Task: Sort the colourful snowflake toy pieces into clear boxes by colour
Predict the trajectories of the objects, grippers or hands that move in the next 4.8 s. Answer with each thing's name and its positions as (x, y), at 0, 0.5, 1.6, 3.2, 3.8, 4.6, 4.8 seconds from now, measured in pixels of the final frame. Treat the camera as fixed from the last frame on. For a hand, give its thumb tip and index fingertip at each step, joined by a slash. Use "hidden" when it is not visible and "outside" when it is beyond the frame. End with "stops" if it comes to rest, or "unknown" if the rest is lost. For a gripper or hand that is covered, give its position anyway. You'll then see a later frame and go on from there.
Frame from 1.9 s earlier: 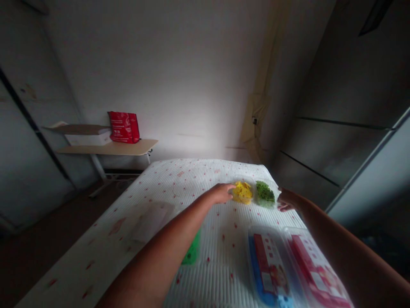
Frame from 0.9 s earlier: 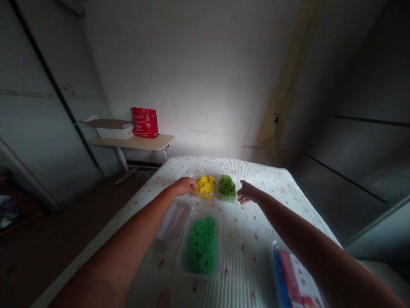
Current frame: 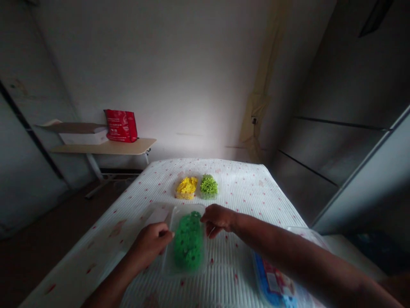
clear box of lime green pieces: (209, 186) (209, 186) (209, 186) (209, 186) (209, 186) (203, 217) (196, 247)
clear box of dark green pieces: (188, 240) (250, 189) (272, 193) stops
lidded box of blue pieces: (275, 279) (275, 279) (275, 265) (264, 223) stops
left hand: (174, 231)/(166, 242) (206, 226)/(205, 230) (259, 296)/(241, 240) (217, 241)/(221, 214) (165, 237)/(156, 214) (158, 229)/(152, 213) (158, 228)/(152, 214)
right hand: (201, 222)/(202, 223) (259, 179)/(264, 181) (297, 201)/(296, 196) (299, 208)/(297, 204) (216, 215)/(213, 199) (215, 239)/(207, 240) (210, 278)/(200, 279)

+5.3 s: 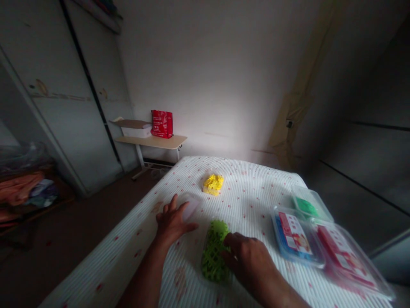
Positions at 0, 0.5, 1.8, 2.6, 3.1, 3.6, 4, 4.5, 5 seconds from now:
clear lid with red label: (186, 210) (187, 210) (186, 206) (172, 196) (189, 210) (222, 245) (221, 251) (221, 247) (221, 247)
left hand: (195, 225)/(187, 203) (193, 221)/(184, 203) (188, 220)/(183, 197) (163, 201)/(169, 186) (165, 211)/(198, 201) (190, 210)/(202, 205) (213, 219)/(212, 215) (212, 219)/(213, 221) (212, 217)/(212, 220)
right hand: (229, 252)/(227, 251) (228, 251)/(227, 252) (228, 251)/(227, 251) (228, 234)/(222, 222) (213, 196)/(213, 178) (241, 210)/(233, 207) (241, 223)/(236, 218) (236, 220)/(237, 226) (235, 220)/(238, 227)

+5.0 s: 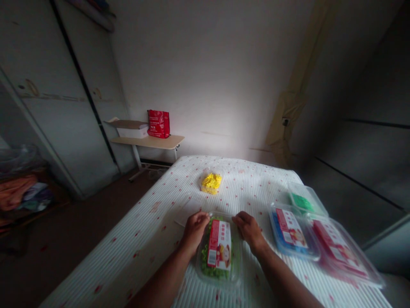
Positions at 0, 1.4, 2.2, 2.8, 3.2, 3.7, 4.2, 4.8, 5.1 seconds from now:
right hand: (233, 218)/(236, 225) (228, 214)/(231, 221) (232, 216)/(239, 226) (239, 244)/(242, 247) (238, 247)/(241, 252) (237, 245)/(241, 253) (237, 244)/(241, 254) (237, 243)/(241, 255) (238, 245)/(242, 252)

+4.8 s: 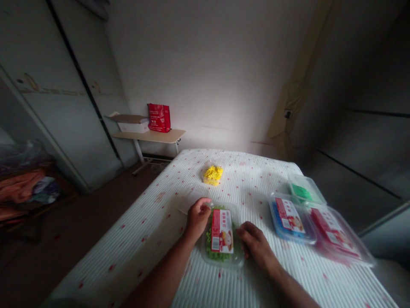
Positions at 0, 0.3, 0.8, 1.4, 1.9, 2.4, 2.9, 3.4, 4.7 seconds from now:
clear box of yellow pieces: (213, 175) (213, 175) (213, 175) (213, 175) (212, 175) (215, 182) (220, 188) stops
clear lid with red label: (222, 231) (223, 232) (224, 198) (213, 171) (212, 172) (215, 178) (220, 184) (220, 185) (223, 231)
left hand: (209, 209)/(211, 202) (209, 209)/(211, 204) (206, 199)/(207, 207) (203, 171)/(202, 168) (205, 172)/(206, 171) (209, 179)/(207, 179) (211, 187)/(209, 187) (212, 186)/(210, 186) (207, 235)/(206, 216)
right hand: (238, 229)/(241, 239) (238, 230)/(242, 236) (239, 195)/(237, 198) (223, 172)/(224, 174) (220, 171)/(220, 175) (224, 176)/(224, 180) (230, 185)/(233, 189) (230, 184)/(232, 189) (243, 228)/(246, 238)

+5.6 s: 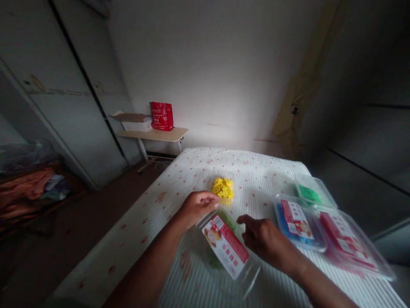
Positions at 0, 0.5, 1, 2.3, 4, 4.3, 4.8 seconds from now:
clear lid with red label: (225, 245) (226, 233) stops
left hand: (218, 205)/(219, 202) (211, 214)/(210, 207) (211, 217)/(211, 208) (214, 215)/(211, 207) (212, 238)/(205, 223) (213, 238)/(206, 223) (207, 236)/(206, 228)
right hand: (247, 234)/(234, 224) (247, 240)/(239, 223) (244, 220)/(242, 218) (236, 210)/(240, 217) (243, 248)/(248, 252) (244, 250)/(249, 252) (242, 251)/(246, 255)

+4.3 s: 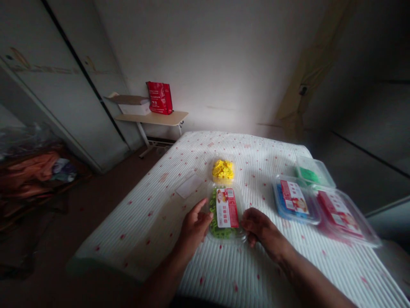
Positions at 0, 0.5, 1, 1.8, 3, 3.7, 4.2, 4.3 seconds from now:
clear box of yellow pieces: (224, 171) (224, 171) (224, 171) (223, 171) (240, 218) stops
clear box of lime green pieces: (225, 215) (224, 216) (221, 217) (207, 219) (218, 170) (224, 171) stops
clear lid with red label: (227, 208) (226, 210) (240, 188) (223, 167) (241, 212) (240, 215) stops
left hand: (214, 211)/(207, 200) (208, 210)/(207, 204) (213, 222)/(209, 207) (195, 216)/(195, 208) (213, 163)/(211, 161) (225, 184)/(220, 193) (228, 188)/(224, 195) (228, 189)/(224, 195)
right hand: (242, 221)/(246, 224) (240, 223)/(244, 226) (254, 201)/(252, 199) (232, 174)/(233, 177) (255, 220)/(259, 229) (259, 199)/(253, 200) (250, 190)/(252, 199) (250, 191)/(251, 198)

